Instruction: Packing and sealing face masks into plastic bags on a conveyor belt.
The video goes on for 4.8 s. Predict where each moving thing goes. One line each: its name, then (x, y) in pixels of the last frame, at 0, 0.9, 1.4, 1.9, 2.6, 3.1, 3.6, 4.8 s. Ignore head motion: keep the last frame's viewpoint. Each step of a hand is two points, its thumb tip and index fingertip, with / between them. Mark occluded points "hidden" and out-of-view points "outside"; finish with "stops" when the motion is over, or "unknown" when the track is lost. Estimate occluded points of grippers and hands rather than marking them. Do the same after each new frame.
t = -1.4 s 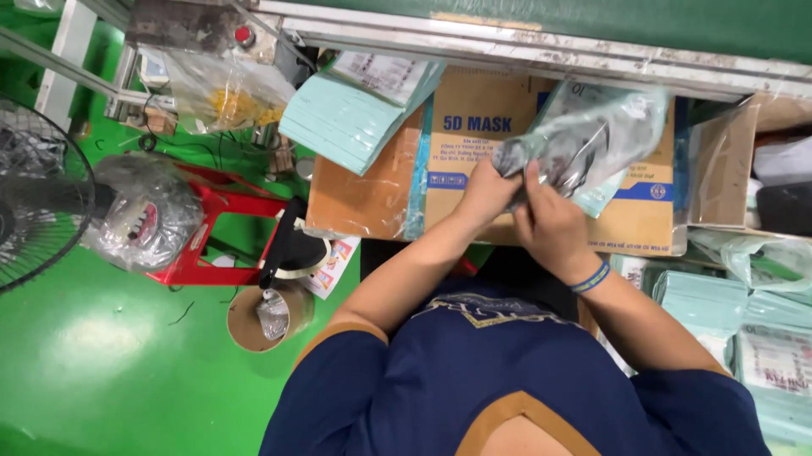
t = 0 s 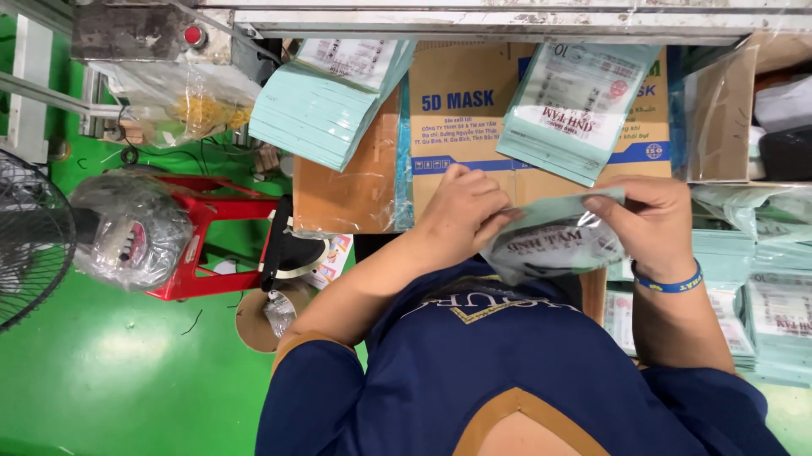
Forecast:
stack of grey face masks: hidden outside outside (515, 117) (485, 192) (496, 198) (464, 158) (545, 142)
teal printed plastic bag: (577, 108) (577, 108) (577, 108) (577, 108) (577, 108) (577, 108) (592, 103) (594, 138)
left hand: (516, 222)/(506, 217) (467, 44)/outside outside (505, 155)/(497, 55) (474, 208)/(474, 157) (487, 198)/(489, 163) (464, 184)/(476, 155) (531, 157)/(530, 142)

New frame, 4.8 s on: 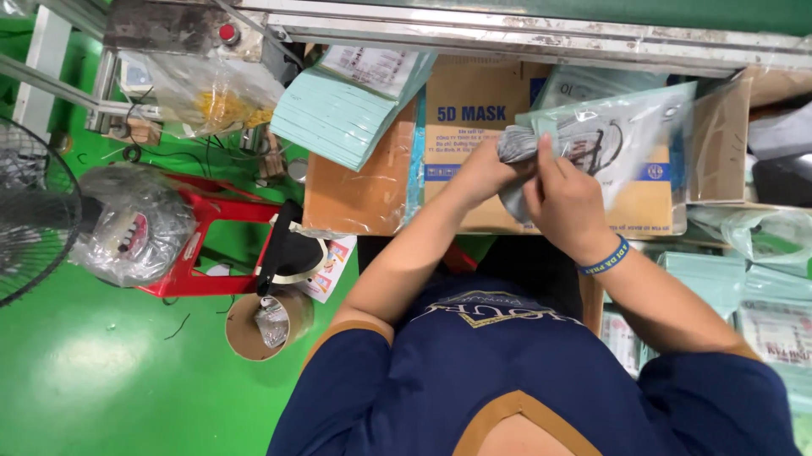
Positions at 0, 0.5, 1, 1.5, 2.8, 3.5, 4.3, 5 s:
stack of grey face masks: (552, 152) (532, 238) (532, 281) (539, 291) hidden hidden hidden hidden
teal printed plastic bag: (603, 142) (534, 233) (524, 279) (535, 288) hidden hidden hidden hidden
stack of grey face masks: hidden hidden outside outside outside outside (490, 189) (523, 168)
left hand: (537, 168)/(535, 155) (525, 225)/(543, 226) (518, 255)/(520, 218) (507, 252)/(503, 242) outside (595, 16)/(574, 18) (474, 204)/(479, 157) (484, 202)/(488, 131)
right hand: (539, 176)/(543, 132) (507, 261)/(501, 226) (548, 240)/(547, 235) (583, 241)/(581, 228) outside (508, 98)/(548, 34) (493, 209)/(497, 174) (503, 202)/(501, 191)

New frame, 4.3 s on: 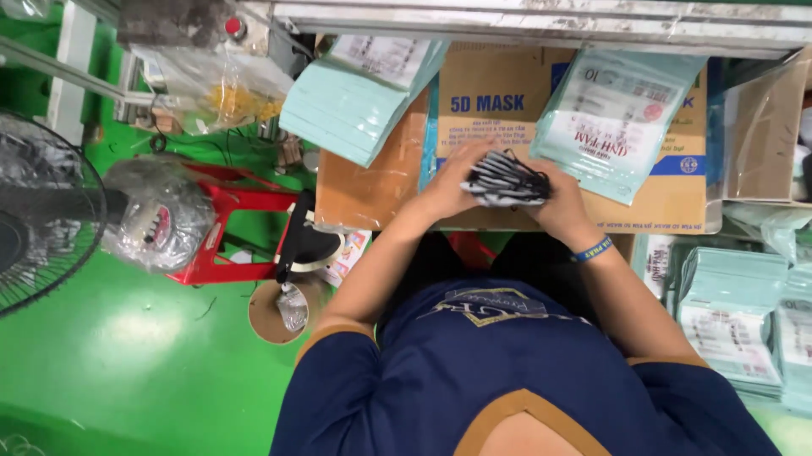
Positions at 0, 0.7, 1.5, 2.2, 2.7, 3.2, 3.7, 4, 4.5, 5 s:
stack of grey face masks: (507, 180) (542, 160) (551, 238) (546, 237) (534, 181) (503, 134) (508, 176) (502, 199) (509, 198) (517, 223)
teal printed plastic bag: (615, 123) (615, 123) (615, 105) (606, 139) (604, 176) (635, 119) (635, 119) (635, 119) (635, 119) (614, 121)
left hand: (491, 197)/(495, 148) (499, 198)/(503, 123) (546, 236)/(555, 217) (544, 239)/(555, 219) (518, 173)/(522, 150) (478, 154)/(474, 133) (495, 203)/(494, 144) (496, 206)/(498, 156) (499, 220)/(500, 168) (500, 226)/(539, 168)
right hand: (511, 201)/(515, 165) (520, 194)/(519, 183) (591, 172)/(599, 163) (617, 142)/(611, 127) (597, 168)/(584, 155) (524, 199)/(544, 156) (505, 207)/(529, 144) (512, 210)/(520, 158) (500, 220)/(505, 186) (558, 167)/(559, 158)

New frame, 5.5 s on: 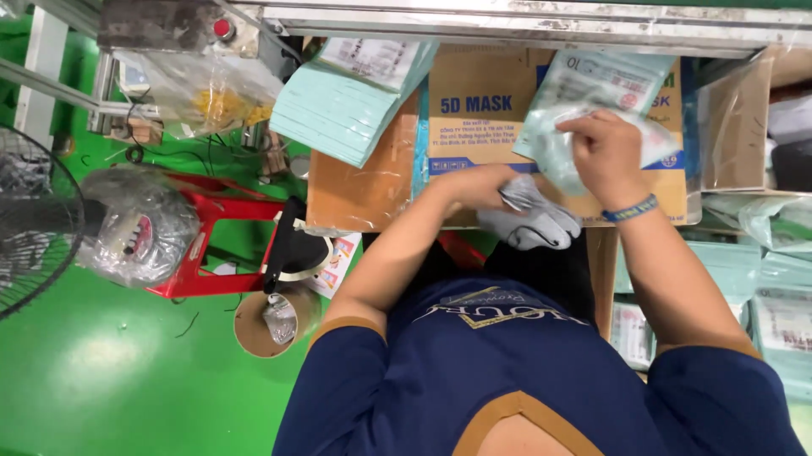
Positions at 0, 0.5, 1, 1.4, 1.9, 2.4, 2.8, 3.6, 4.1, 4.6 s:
stack of grey face masks: (533, 218) (547, 135) (541, 223) (534, 259) (533, 249) hidden hidden hidden hidden hidden
teal printed plastic bag: (590, 142) (589, 137) (535, 227) (519, 263) (541, 242) hidden hidden hidden hidden hidden
stack of grey face masks: hidden hidden hidden hidden outside outside outside (506, 182) (526, 160) (486, 182)
left hand: (516, 221)/(527, 201) (520, 160)/(519, 146) (535, 239)/(548, 224) (514, 231)/(505, 197) (509, 227)/(502, 216) outside outside (489, 191)/(496, 145) (495, 186)/(490, 142) (470, 189)/(475, 142)
right hand: (578, 132)/(562, 129) (523, 170)/(531, 121) (513, 250)/(514, 213) (550, 227)/(545, 214) (566, 211)/(562, 207) outside (595, 87)/(611, 48) (512, 186)/(517, 158) (519, 187)/(518, 157) (573, 173)/(575, 162)

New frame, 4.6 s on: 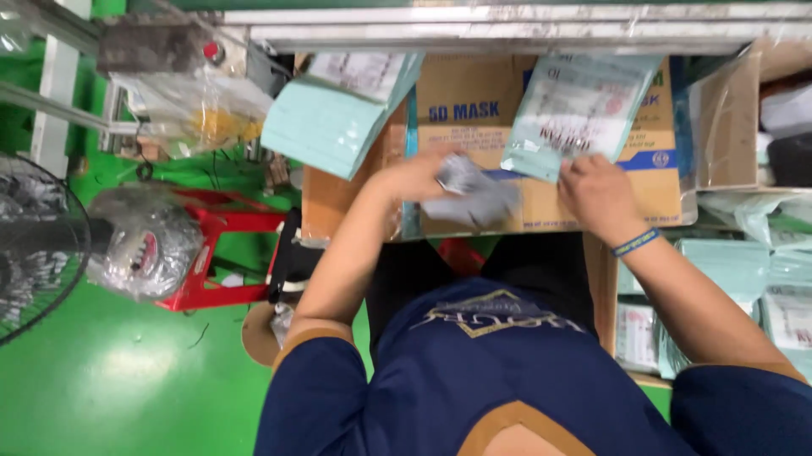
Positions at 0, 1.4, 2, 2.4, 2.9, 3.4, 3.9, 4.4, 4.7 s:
stack of grey face masks: (472, 194) (515, 177) (546, 248) (520, 240) (545, 247) (569, 238) hidden hidden hidden
teal printed plastic bag: (581, 111) (570, 163) (548, 245) (529, 233) (549, 238) (542, 235) hidden hidden hidden
left hand: (462, 199)/(466, 153) (507, 191)/(518, 179) (551, 249)/(553, 236) (515, 213)/(509, 190) (526, 226)/(517, 215) (520, 220)/(509, 211) (425, 18)/outside outside outside
right hand: (563, 181)/(565, 171) (522, 194)/(528, 151) (543, 239)/(533, 196) (542, 214)/(533, 203) (572, 218)/(572, 212) (568, 222)/(563, 192) (748, 106)/(728, 109) (618, 143)/(608, 141) (475, 112)/outside

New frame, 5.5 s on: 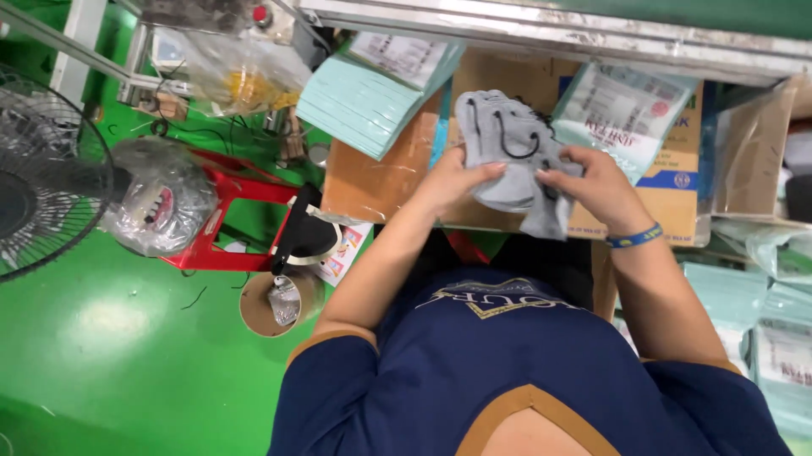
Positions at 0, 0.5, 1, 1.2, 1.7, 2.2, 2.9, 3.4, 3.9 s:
stack of grey face masks: (510, 155) (521, 173) (506, 185) (507, 199) (550, 170) (570, 232) (558, 186) (597, 151) (572, 249)
teal printed plastic bag: (624, 117) (624, 117) (624, 117) (624, 117) (624, 117) (621, 126) (610, 189) (639, 142) (569, 241)
left hand: (499, 170)/(501, 154) (521, 189)/(527, 171) (500, 217)/(504, 150) (497, 202)/(502, 160) (491, 203)/(499, 171) (546, 242)/(555, 201) (524, 185)/(535, 168) (553, 174)/(563, 163) (545, 244)/(542, 229)
right hand: (543, 175)/(545, 163) (534, 159)/(560, 125) (509, 199)/(520, 165) (521, 196)/(515, 172) (575, 177)/(580, 146) (589, 181)/(593, 171) (603, 173)/(587, 159) (560, 195)/(572, 153) (570, 248)/(573, 230)

